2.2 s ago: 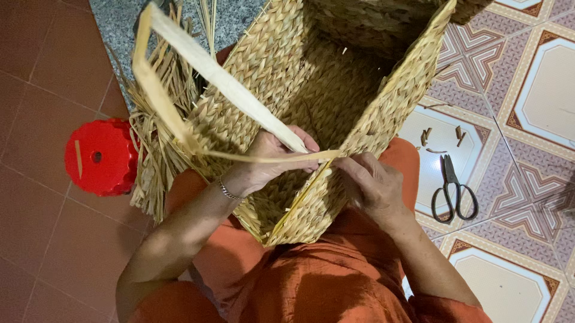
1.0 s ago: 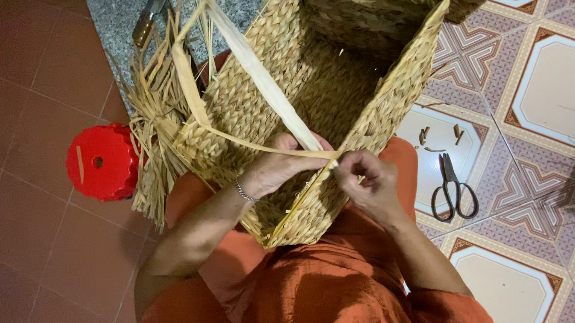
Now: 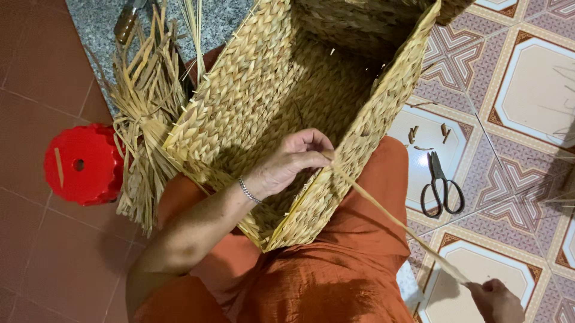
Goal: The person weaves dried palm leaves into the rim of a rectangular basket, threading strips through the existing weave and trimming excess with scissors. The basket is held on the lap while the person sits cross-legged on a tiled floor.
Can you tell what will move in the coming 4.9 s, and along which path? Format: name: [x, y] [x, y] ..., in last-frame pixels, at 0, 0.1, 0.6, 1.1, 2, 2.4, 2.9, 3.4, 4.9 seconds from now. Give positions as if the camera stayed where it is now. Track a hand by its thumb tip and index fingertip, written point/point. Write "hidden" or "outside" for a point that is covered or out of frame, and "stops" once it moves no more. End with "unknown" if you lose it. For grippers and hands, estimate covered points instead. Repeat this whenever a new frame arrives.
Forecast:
long dried palm leaf strip: [402, 227] [401, 224] [390, 217] [353, 186] [292, 147] [186, 43] [144, 70] [150, 88] [243, 22]
left hand: [327, 160]/[329, 152] [328, 161]/[330, 151] [325, 171]/[318, 156] [310, 170]/[314, 162] [295, 123]/[305, 125] [168, 50]/[188, 54] [68, 34]/[70, 28] [65, 51]/[42, 36] [314, 157]/[314, 149]
right hand: [462, 277]/[480, 286] [462, 281]/[482, 290] [407, 199]/[405, 190] [360, 195]/[367, 206] [333, 158]/[327, 146] [340, 156]/[329, 140] [336, 172]/[332, 160] stops

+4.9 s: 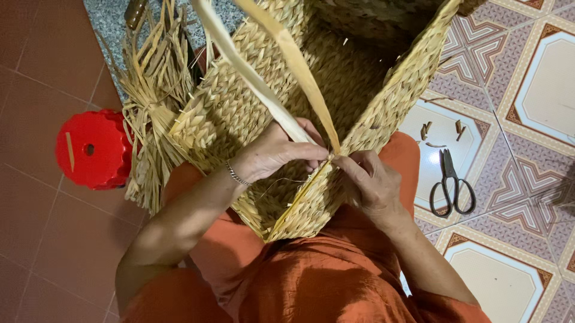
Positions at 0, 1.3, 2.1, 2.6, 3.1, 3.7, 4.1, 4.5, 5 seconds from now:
long dried palm leaf strip: [252, 9] outside [303, 57] [398, 218] [354, 176] [338, 215] [255, 191] [122, 132] [150, 123]
left hand: [320, 152]/[321, 144] [334, 151]/[333, 139] [322, 139]/[325, 135] [328, 157]/[331, 146] [326, 163]/[327, 147] [331, 190]/[337, 157] [263, 164]/[281, 163] [147, 127]/[164, 129] [77, 102]/[15, 107]
right hand: [344, 170]/[337, 154] [339, 166]/[343, 157] [420, 210]/[422, 215] [455, 279]/[471, 285] [366, 184]/[364, 179] [334, 240]/[342, 236] [347, 153]/[342, 131] [339, 159]/[336, 142] [337, 171]/[342, 154]

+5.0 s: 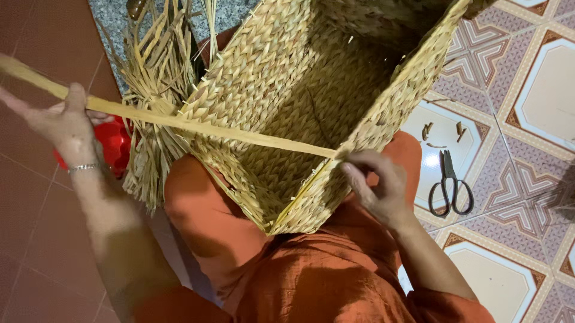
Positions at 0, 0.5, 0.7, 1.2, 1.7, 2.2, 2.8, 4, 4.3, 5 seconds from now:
long dried palm leaf strip: [148, 117] [136, 128] [127, 124] [194, 77] [165, 107] [256, 22] [178, 74] [388, 219] [379, 230] [348, 188]
left hand: [74, 92]/[7, 95] [34, 107]/[19, 96] [26, 83]/[60, 92] [314, 154]/[310, 140] [316, 164]/[319, 157] [322, 163]/[323, 155] [326, 158]/[326, 146] [327, 160]/[331, 152] [330, 171]/[332, 153] [319, 165]/[321, 150]
right hand: [340, 170]/[346, 153] [340, 172]/[333, 159] [339, 175]/[333, 160] [341, 172]/[339, 162] [339, 176]/[338, 162] [335, 176]/[337, 160] [336, 174]/[341, 173] [443, 270]/[455, 279] [439, 261]/[445, 250] [355, 198]/[368, 211]

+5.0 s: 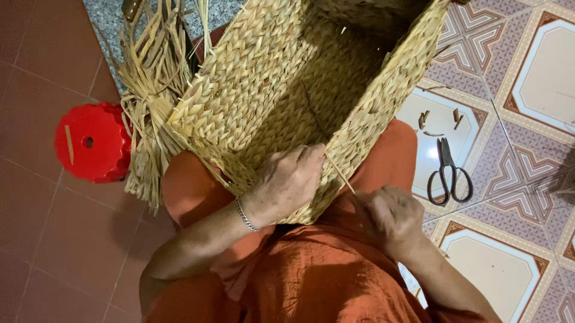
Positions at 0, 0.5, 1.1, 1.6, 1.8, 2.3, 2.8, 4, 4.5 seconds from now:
long dried palm leaf strip: [347, 184] [346, 212] [515, 86] [266, 62] [279, 107] [283, 111] stops
black scissors: [447, 164] [447, 164] [447, 164] [447, 164] [447, 164] [448, 170] [442, 172] [376, 167] [378, 172]
left hand: [316, 162]/[318, 147] [322, 162]/[324, 133] [330, 163]/[331, 145] [332, 159]/[334, 142] [337, 162]/[335, 144] [327, 156]/[328, 141] stops
right hand: [354, 194]/[367, 206] [356, 226]/[361, 222] [343, 142]/[347, 167] [377, 151]/[377, 147] [380, 157]/[382, 154] [437, 175]/[446, 171] [439, 191]/[451, 189] [374, 193]/[382, 160] [377, 198]/[384, 167]

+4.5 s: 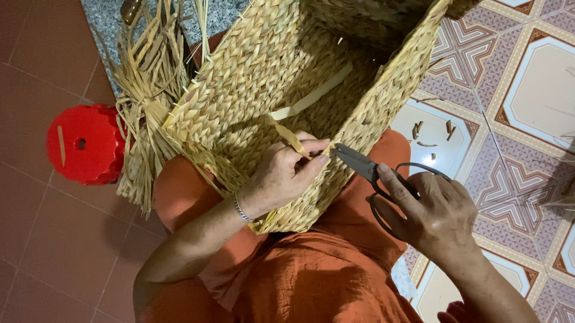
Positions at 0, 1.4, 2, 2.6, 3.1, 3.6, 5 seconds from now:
long dried palm leaf strip: [280, 114] [283, 116] [284, 115] [287, 119] [288, 121] [291, 119] [295, 119]
right hand: [375, 199]/[382, 168] [375, 199]/[383, 166] [373, 200]/[377, 165] [373, 199]/[378, 163] [376, 199]/[378, 163] [373, 197]/[379, 163] [369, 197]/[363, 173]

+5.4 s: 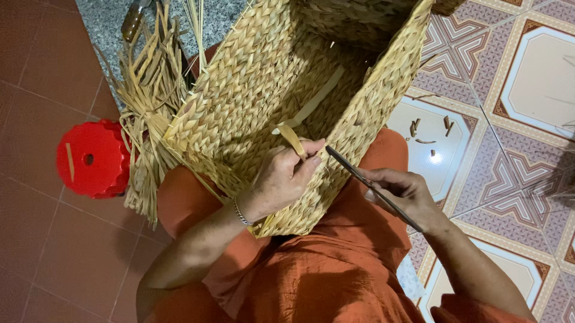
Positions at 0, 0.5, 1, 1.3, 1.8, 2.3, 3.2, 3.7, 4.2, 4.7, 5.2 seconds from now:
long dried palm leaf strip: [287, 125] [287, 128] [245, 95] [151, 88] [116, 84] [122, 123] [194, 33] [337, 14] [228, 30] [342, 168] [378, 211]
black scissors: [365, 180] [362, 175] [445, 173] [439, 185] [432, 182] stops
left hand: [318, 159]/[321, 144] [316, 158]/[322, 145] [262, 121]/[272, 124] [157, 88]/[164, 83] [65, 67]/[6, 78] [50, 120]/[19, 106] [301, 147]/[303, 138] [316, 153]/[312, 145] [313, 151]/[314, 144] [312, 147]/[313, 139] [318, 158]/[321, 150]
right hand: [371, 193]/[361, 177] [371, 192]/[358, 176] [433, 187]/[452, 175] [430, 201]/[443, 189] [364, 174]/[362, 166] [321, 163]/[328, 156] [323, 157]/[332, 156] [324, 157]/[331, 154] [326, 167]/[330, 163] [424, 232]/[426, 239] [433, 240]/[434, 226]

